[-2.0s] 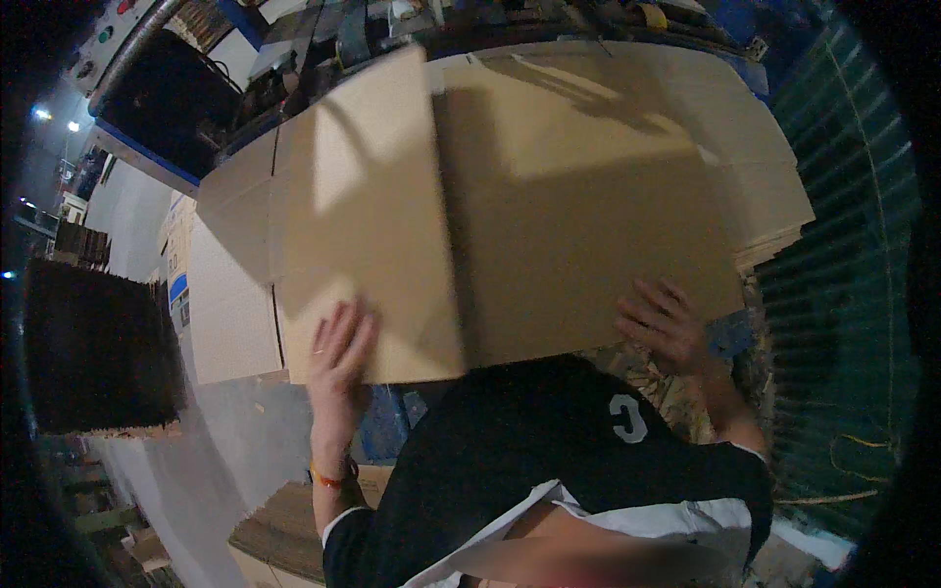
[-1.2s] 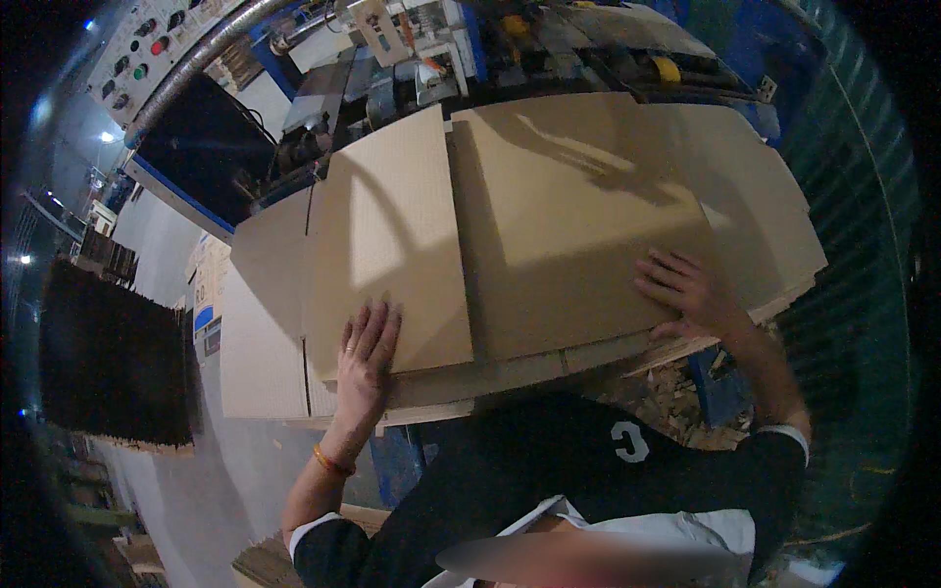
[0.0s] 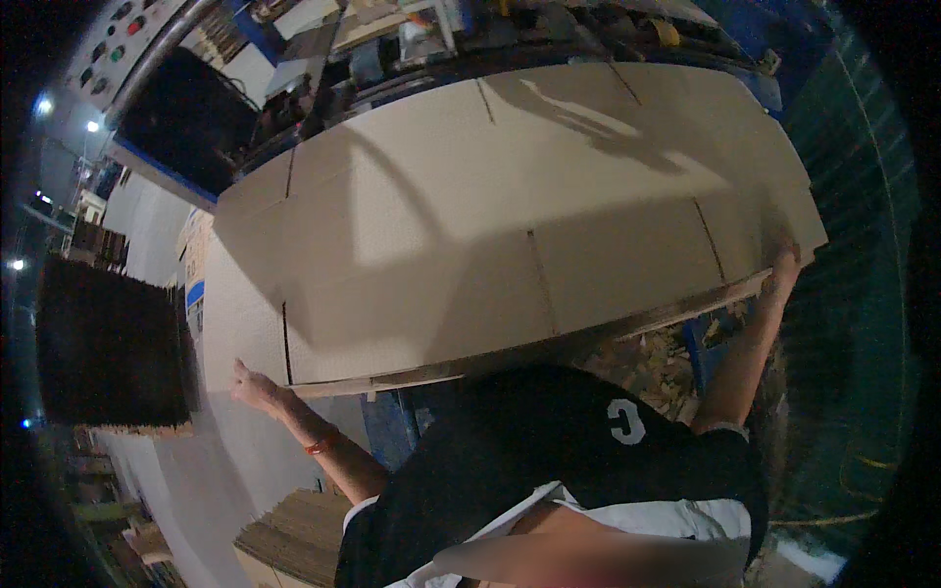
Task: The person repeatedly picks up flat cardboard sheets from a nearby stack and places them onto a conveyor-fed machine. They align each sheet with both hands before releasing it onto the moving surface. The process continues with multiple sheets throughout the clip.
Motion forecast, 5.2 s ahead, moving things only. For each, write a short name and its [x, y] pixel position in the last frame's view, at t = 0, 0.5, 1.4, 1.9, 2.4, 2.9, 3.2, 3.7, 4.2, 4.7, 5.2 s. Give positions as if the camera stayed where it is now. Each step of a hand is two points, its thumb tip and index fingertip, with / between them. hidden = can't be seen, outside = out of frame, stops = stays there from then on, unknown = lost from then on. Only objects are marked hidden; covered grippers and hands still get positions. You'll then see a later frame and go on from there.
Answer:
brown cardboard sheet: [493, 213] [490, 224] [500, 220] [515, 212] [509, 189] [498, 118] [488, 67] hidden hidden hidden hidden
brown cardboard sheet: hidden hidden [266, 285] [266, 285] [266, 285] [266, 285] [266, 285] [522, 206] [492, 206] [500, 243] [507, 233]
left hand: [241, 360]/[240, 368] [199, 353]/[201, 348] [360, 346]/[375, 308] [382, 351]/[399, 316] [366, 313]/[379, 274] [361, 229]/[363, 184] [347, 166]/[326, 126] [232, 357]/[227, 367] [170, 324]/[170, 310] [231, 371]/[216, 346] [396, 364]/[418, 330]
right hand: [783, 232]/[789, 227] [849, 234]/[870, 228] [631, 335]/[619, 285] [532, 365]/[507, 333] [642, 327]/[627, 234] [604, 199]/[594, 142] [591, 134]/[597, 93] [783, 223]/[796, 218] [815, 225]/[822, 232] [801, 297]/[824, 276] [656, 354]/[649, 313]

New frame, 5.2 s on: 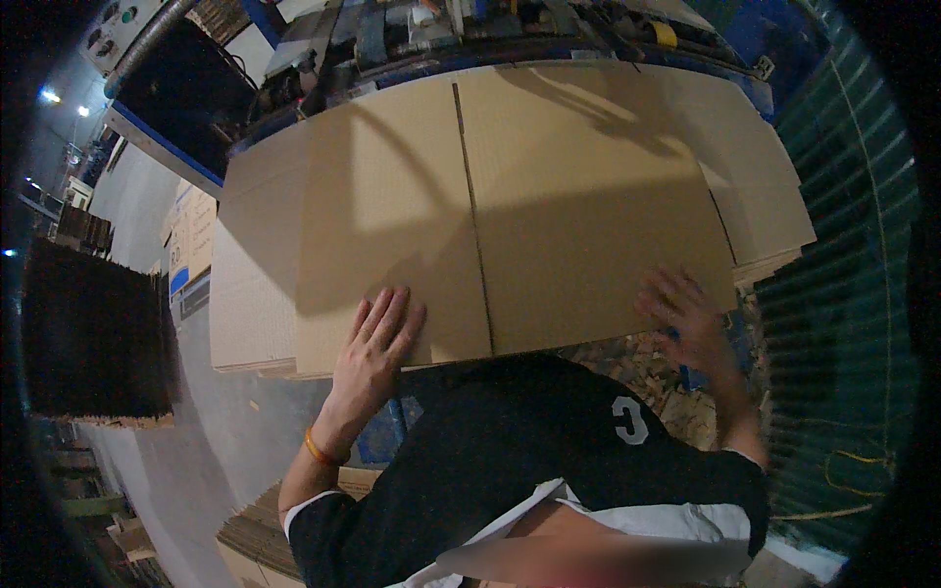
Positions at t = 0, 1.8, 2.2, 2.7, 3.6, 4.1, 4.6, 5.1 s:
brown cardboard sheet: [254, 265] [506, 188] [499, 224] [495, 215] [514, 209] [514, 196] stops
left hand: [396, 339]/[421, 303] [212, 341]/[199, 357] [232, 372]/[224, 373] [221, 378]/[219, 366] [389, 353]/[414, 322] [305, 221]/[296, 213] [302, 180]/[300, 194] [362, 259]/[327, 208]
right hand: [653, 333]/[646, 292] [824, 171]/[828, 163] [730, 313]/[735, 283] [685, 308]/[671, 274] [673, 306]/[662, 281] [716, 159]/[712, 157] [690, 148]/[692, 147] [700, 216]/[718, 175]

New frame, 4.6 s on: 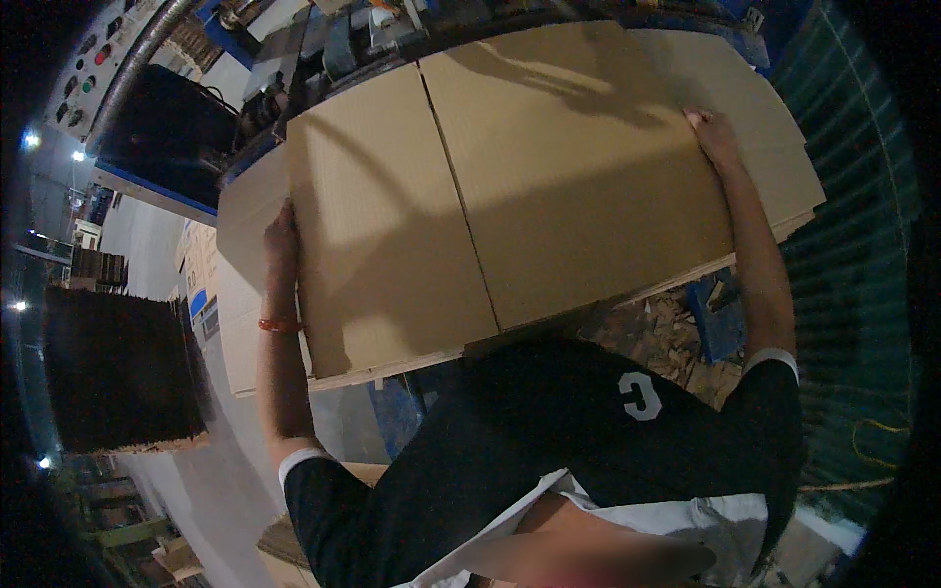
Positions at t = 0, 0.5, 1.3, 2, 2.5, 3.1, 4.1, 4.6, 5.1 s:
brown cardboard sheet: [500, 184] [492, 187] [477, 148] [468, 61] hidden hidden hidden hidden hidden
brown cardboard sheet: [246, 279] [246, 279] [246, 279] [246, 279] [504, 189] [469, 220] [479, 151] [461, 79] [460, 8]
brown cardboard sheet: hidden hidden hidden hidden hidden [502, 300] [502, 300] [502, 300] [510, 187]
left hand: [290, 201]/[292, 213] [350, 277]/[309, 231] [383, 283]/[371, 245] [340, 132]/[330, 104] [246, 366]/[238, 378] [201, 363]/[200, 365] [366, 283]/[363, 239] [340, 157]/[340, 125] [242, 358]/[238, 359]
right hand: [687, 113]/[690, 112] [704, 189]/[719, 143] [663, 236]/[660, 180] [581, 91]/[579, 75] [767, 185]/[787, 191] [851, 126]/[859, 118] [629, 235]/[616, 177] [572, 105]/[564, 77] [759, 178]/[788, 188]

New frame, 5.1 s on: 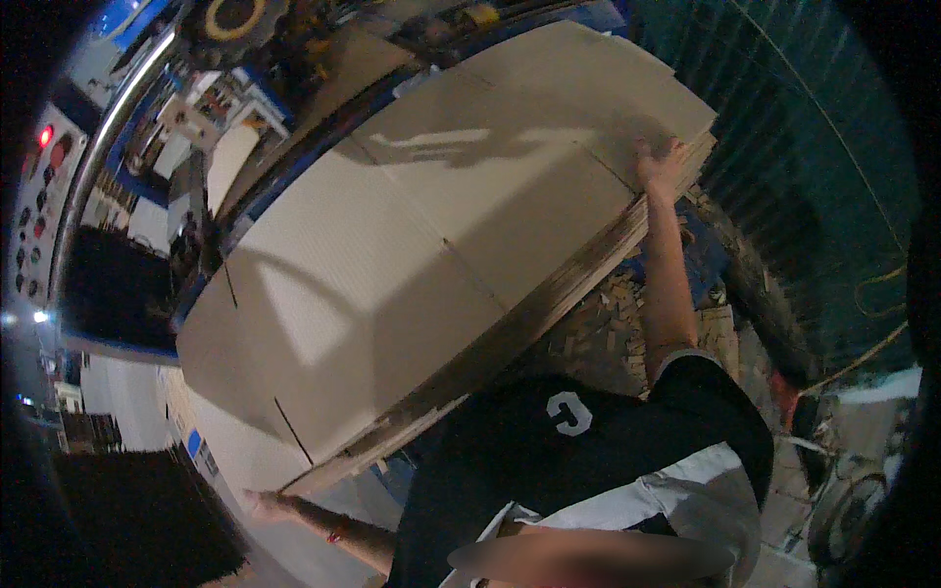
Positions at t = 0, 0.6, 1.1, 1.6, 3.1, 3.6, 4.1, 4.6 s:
brown cardboard sheet: [412, 250] [382, 265] [420, 272] [365, 207] hidden hidden hidden hidden
brown cardboard sheet: hidden hidden [229, 416] [229, 416] [362, 299] [392, 287] [346, 199] [304, 125]
left hand: [243, 478]/[240, 481] [223, 489]/[218, 481] [363, 430]/[363, 393] [303, 349]/[274, 313] [236, 472]/[235, 469] [345, 434]/[342, 405] [296, 334]/[269, 298] [237, 413]/[206, 434]
right hand: [640, 133]/[673, 128] [704, 104]/[703, 87] [589, 311]/[566, 298] [505, 214]/[480, 171] [707, 119]/[710, 89] [588, 311]/[553, 297] [500, 193]/[479, 150] [596, 148]/[609, 122]

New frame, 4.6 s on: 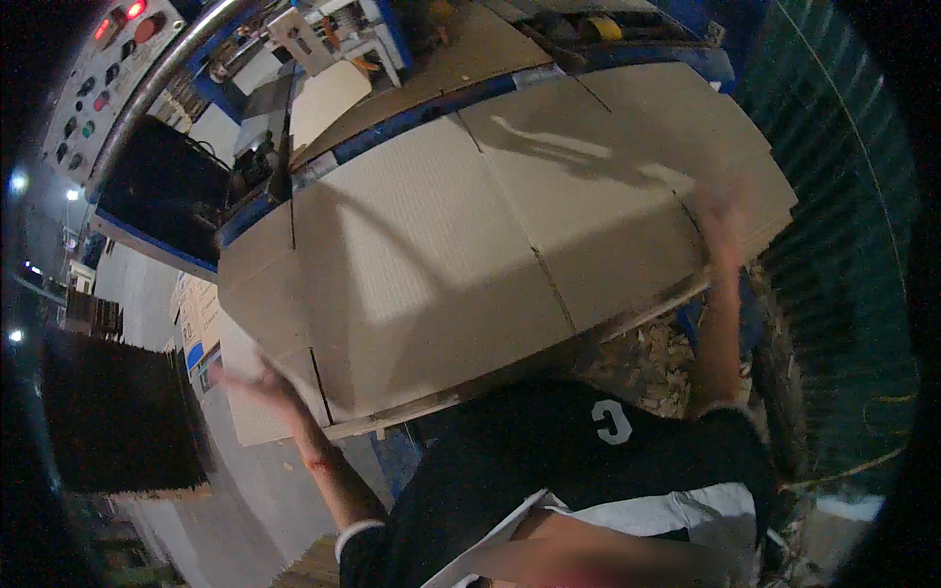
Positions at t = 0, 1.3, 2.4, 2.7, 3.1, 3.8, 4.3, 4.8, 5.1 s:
brown cardboard sheet: [470, 243] [487, 264] [417, 80] hidden hidden hidden hidden hidden hidden
brown cardboard sheet: hidden [262, 347] [262, 347] [481, 245] [446, 247] [476, 263] [437, 159] [410, 72] hidden
brown cardboard sheet: hidden hidden hidden hidden [496, 342] [496, 342] [496, 342] [496, 342] [475, 246]
left hand: [263, 344]/[223, 357] [386, 403]/[397, 364] [286, 295]/[255, 281] [255, 414]/[243, 412] [214, 412]/[206, 402] [383, 391]/[398, 359] [354, 264]/[349, 224] [255, 365]/[222, 377] [252, 403]/[241, 414]
right hand: [690, 194]/[707, 174] [663, 331]/[652, 311] [649, 169]/[669, 140] [733, 215]/[756, 212] [787, 163]/[795, 144] [647, 334]/[631, 313] [583, 198]/[573, 154] [719, 191]/[746, 181] [740, 203]/[756, 202]

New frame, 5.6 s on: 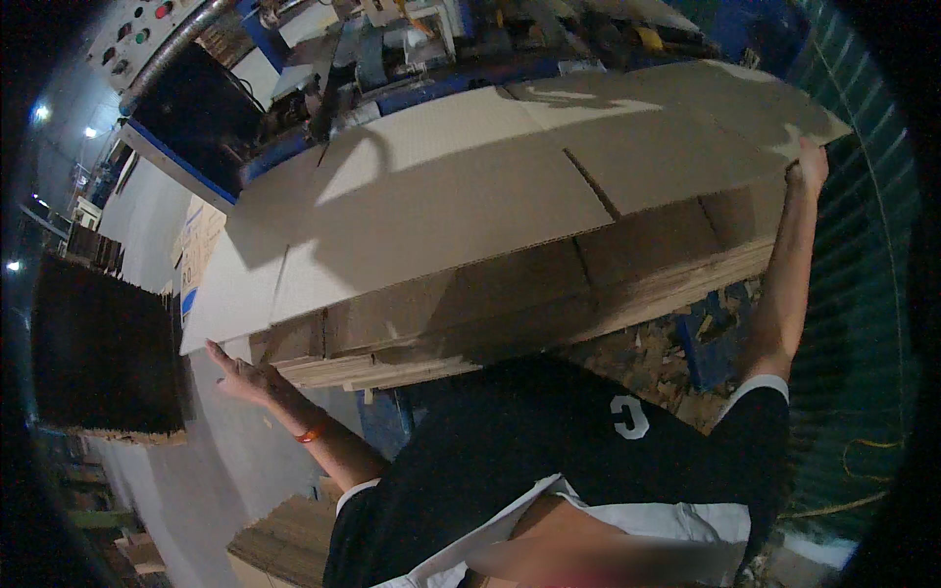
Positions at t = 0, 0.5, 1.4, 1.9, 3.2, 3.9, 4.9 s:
brown cardboard sheet: [485, 169] [506, 218] [503, 165] [497, 170] [464, 66] hidden hidden
brown cardboard sheet: [500, 287] [500, 287] [500, 287] [500, 287] [500, 287] [504, 211] [505, 210]
left hand: [218, 345]/[216, 346] [289, 328]/[282, 312] [390, 293]/[395, 256] [323, 208]/[316, 211] [345, 172]/[319, 143] [237, 355]/[229, 364] [405, 323]/[431, 283]
right hand: [801, 134]/[807, 129] [663, 310]/[645, 300] [659, 191]/[658, 169] [628, 100]/[635, 103] [637, 135]/[634, 111] [798, 199]/[805, 195] [633, 304]/[620, 260]

